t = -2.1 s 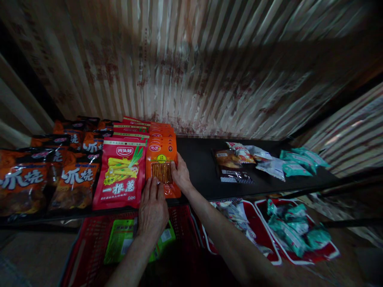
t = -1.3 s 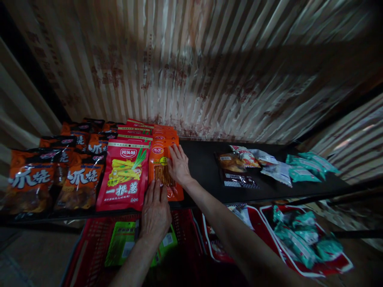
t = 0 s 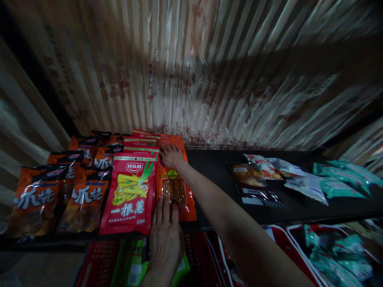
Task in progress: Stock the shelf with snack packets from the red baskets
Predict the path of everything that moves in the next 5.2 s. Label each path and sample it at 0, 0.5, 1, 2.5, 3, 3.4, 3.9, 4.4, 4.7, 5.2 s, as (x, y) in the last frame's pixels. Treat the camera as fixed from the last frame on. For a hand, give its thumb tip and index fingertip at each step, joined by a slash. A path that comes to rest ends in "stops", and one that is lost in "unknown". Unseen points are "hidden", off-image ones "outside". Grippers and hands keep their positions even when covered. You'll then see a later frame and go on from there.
left hand: (172, 221)/(175, 205) (173, 225)/(176, 205) (173, 224)/(177, 206) (179, 223)/(180, 208) (147, 218)/(149, 198) (141, 211)/(137, 192) (139, 212)/(137, 193) (141, 211)/(138, 192) stops
right hand: (161, 153)/(161, 147) (159, 151)/(161, 145) (160, 150)/(161, 145) (189, 201)/(187, 185) (169, 202)/(162, 185) (122, 171)/(114, 159) (119, 167)/(119, 158) (114, 170)/(117, 157) (115, 169)/(117, 157) (119, 158)/(122, 151)

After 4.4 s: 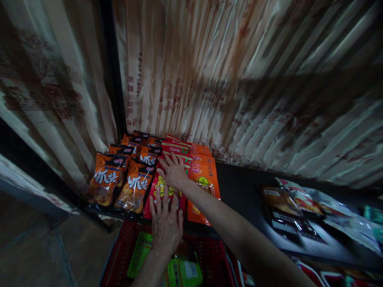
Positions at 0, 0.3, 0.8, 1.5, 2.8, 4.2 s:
left hand: (180, 208)/(177, 192) (180, 208)/(177, 191) (180, 208)/(178, 190) (181, 207)/(178, 189) (185, 208)/(178, 188) (175, 204)/(172, 186)
right hand: (158, 169)/(159, 158) (158, 168)/(158, 158) (161, 159)/(162, 153) (161, 154)/(162, 152) (162, 155)/(162, 151) unknown

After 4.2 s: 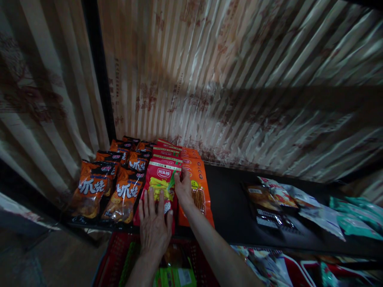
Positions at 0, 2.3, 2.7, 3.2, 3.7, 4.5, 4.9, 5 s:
left hand: (166, 210)/(162, 191) (165, 220)/(162, 199) (165, 220)/(162, 199) (165, 220)/(161, 200) (165, 231)/(164, 211) outside outside outside

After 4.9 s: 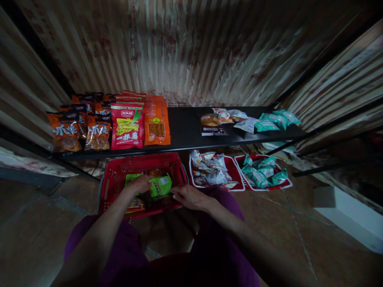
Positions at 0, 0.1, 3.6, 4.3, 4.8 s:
brown potato-slice snack packet with checkered edge: hidden hidden hidden (179, 186) (178, 173)
right hand: (175, 197)/(172, 201) (173, 197)/(170, 200) (197, 186)/(192, 189) (194, 185)/(188, 175) (188, 164)/(184, 165)

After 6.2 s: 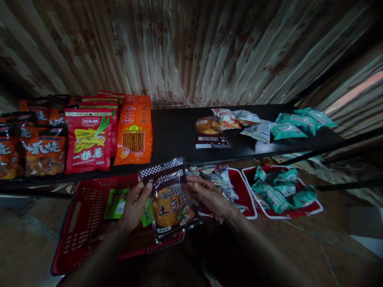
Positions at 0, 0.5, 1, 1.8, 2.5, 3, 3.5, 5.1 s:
brown potato-slice snack packet with checkered edge: (169, 199) (170, 194) (175, 186) (170, 177) (158, 162) (166, 168) (172, 170) (164, 202)
left hand: (152, 184)/(156, 183) (148, 180)/(155, 183) (154, 189)/(155, 182) (154, 185)/(157, 193) (145, 174)/(151, 179) (146, 176)/(150, 185) (157, 178)/(158, 183) (141, 186)/(137, 185)
right hand: (193, 184)/(187, 180) (187, 175)/(181, 178) (191, 168)/(188, 172) (191, 171)/(185, 170) (169, 195)/(168, 191) (173, 199)/(171, 198) (187, 197)/(182, 204) (200, 198)/(195, 205)

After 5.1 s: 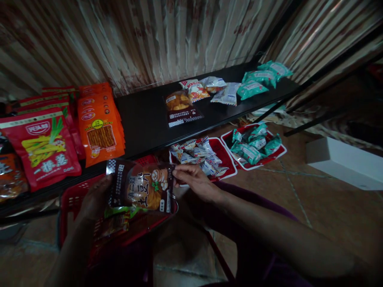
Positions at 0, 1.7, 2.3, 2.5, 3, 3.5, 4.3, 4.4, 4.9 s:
brown potato-slice snack packet with checkered edge: (141, 187) (157, 154) (142, 153) (143, 156) (136, 164) (139, 178) (151, 181) (150, 181) (155, 176)
right hand: (173, 173)/(172, 180) (183, 129)/(183, 132) (182, 171)/(173, 176) (159, 210)/(146, 209) (166, 163)/(163, 145) (156, 163)/(152, 161) (166, 153)/(170, 161) (166, 152)/(171, 160) (169, 149)/(172, 155)

